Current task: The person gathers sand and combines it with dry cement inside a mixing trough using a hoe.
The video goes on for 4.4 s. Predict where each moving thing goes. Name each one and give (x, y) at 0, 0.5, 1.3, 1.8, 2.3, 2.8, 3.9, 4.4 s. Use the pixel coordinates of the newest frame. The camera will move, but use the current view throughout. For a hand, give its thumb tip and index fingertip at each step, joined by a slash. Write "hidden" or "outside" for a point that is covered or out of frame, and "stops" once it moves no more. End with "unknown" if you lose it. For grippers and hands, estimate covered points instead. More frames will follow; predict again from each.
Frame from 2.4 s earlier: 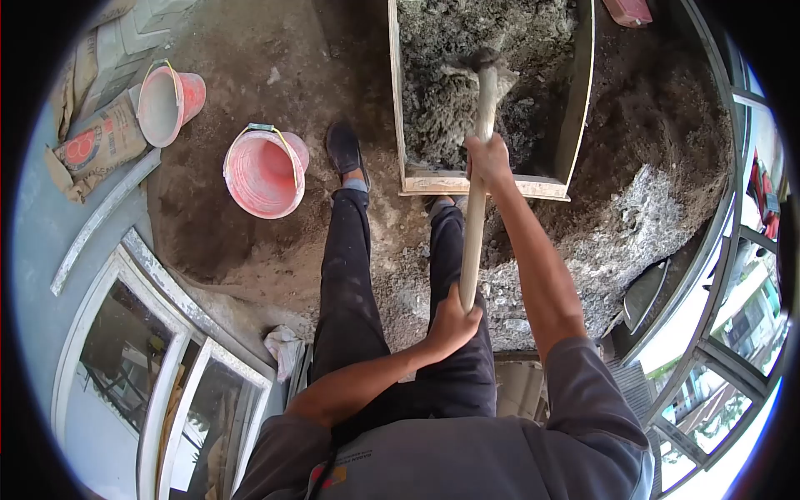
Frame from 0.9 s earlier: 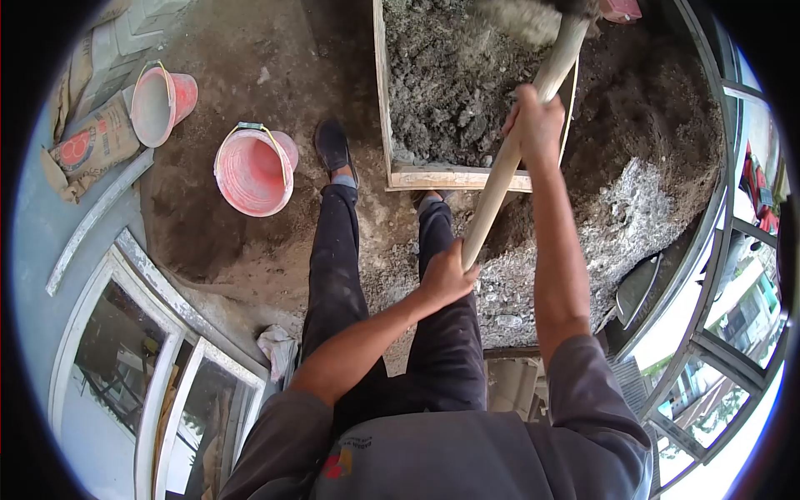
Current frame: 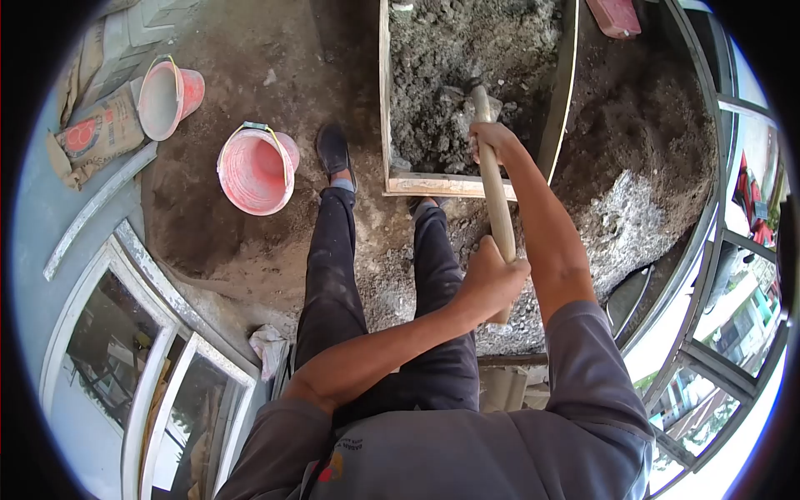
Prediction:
wooden-handled hoe: (491, 175) (495, 145) (450, 159) (531, 163) (520, 153) (535, 148) (482, 190) (519, 123)
left hand: (521, 264)/(506, 256) (411, 281)/(412, 265) (490, 256)/(484, 252) (506, 329)/(503, 312) (517, 265)/(514, 254) (502, 304)/(501, 288) (396, 316)/(392, 293) (465, 268)/(452, 244)
right hand: (470, 133)/(474, 139) (484, 126)/(489, 130) (425, 116)/(435, 127) (510, 146)/(516, 150) (509, 118)/(511, 129) (522, 129)/(524, 132) (479, 156)/(478, 160) (515, 73)/(515, 84)

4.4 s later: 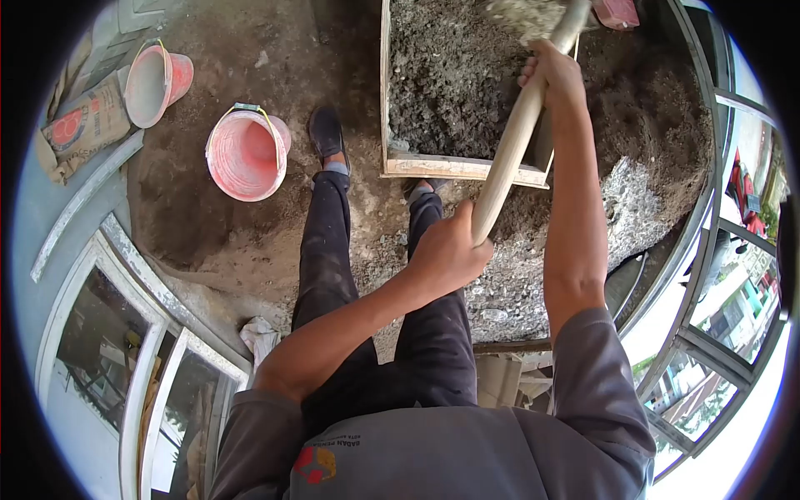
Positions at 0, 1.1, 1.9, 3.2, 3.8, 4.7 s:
wooden-handled hoe: (532, 100) (491, 128) (498, 93) (447, 151) (525, 113) (543, 157)
left hand: (477, 247)/(462, 222) (515, 240)/(492, 224) (402, 236)/(399, 219) (316, 240)/(322, 231) (552, 212)/(540, 205) (536, 327)/(523, 294)
right hand: (526, 52)/(525, 63) (469, 95)/(475, 100) (498, 39)/(498, 50) (417, 136)/(417, 140) (498, 52)/(503, 62) (521, 112)/(520, 118)

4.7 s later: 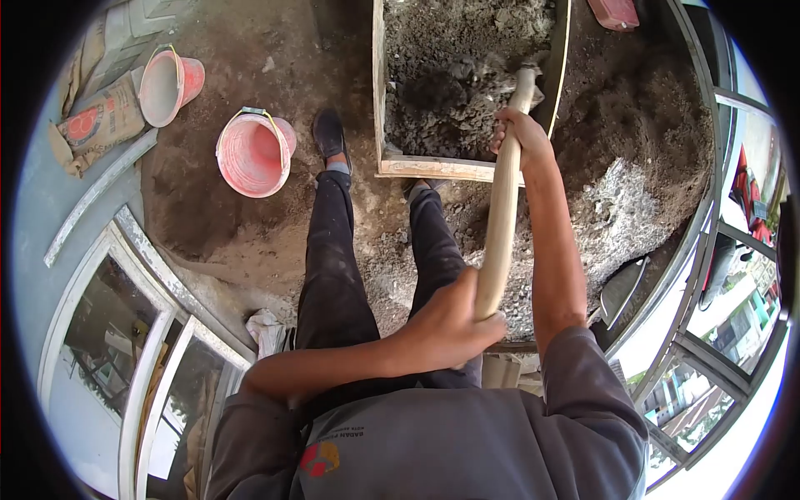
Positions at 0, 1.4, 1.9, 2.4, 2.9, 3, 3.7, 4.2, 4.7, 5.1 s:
wooden-handled hoe: (510, 156) (463, 70) (493, 24) (471, 102) (507, 81) (500, 101) (473, 71) outside (487, 55) (512, 17)
left hand: (492, 315)/(484, 285) (450, 186)/(445, 186) (460, 179)/(458, 172) (459, 246)/(456, 242) (474, 194)/(470, 188) (463, 219)/(459, 212) (459, 184)/(456, 184) (465, 126)/(459, 127) (433, 230)/(434, 222) (485, 121)/(481, 122)
right hand: (499, 114)/(498, 120) (458, 41)/(460, 52) outside/(469, 7) (453, 83)/(455, 96) (502, 52)/(502, 65) (495, 77)/(495, 88) (464, 40)/(465, 52) outside (457, 33)/(463, 46) outside/(508, 5)

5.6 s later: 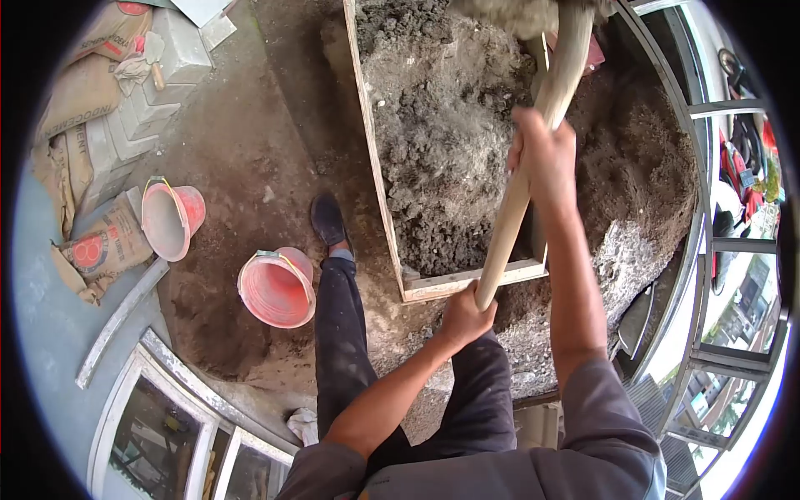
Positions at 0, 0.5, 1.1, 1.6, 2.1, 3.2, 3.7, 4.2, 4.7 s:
wooden-handled hoe: (538, 137) (468, 185) (438, 117) (545, 102) (511, 158) (497, 66) (501, 75) (456, 118) (473, 195)
left hand: (491, 298)/(486, 287) (472, 321)/(468, 316) (451, 234)/(448, 237) (517, 252)/(513, 246) (488, 296)/(484, 289) (486, 179)/(483, 176) (469, 226)/(463, 215) (457, 252)/(454, 249) (465, 329)/(462, 326)
right hand: (513, 115)/(516, 128) (453, 163)/(458, 173) (424, 79)/(428, 94) (527, 52)/(528, 70) (497, 133)/(497, 144) (491, 25)/(493, 40) (482, 42)/(485, 56) (440, 86)/(447, 96) (463, 164)/(466, 178)

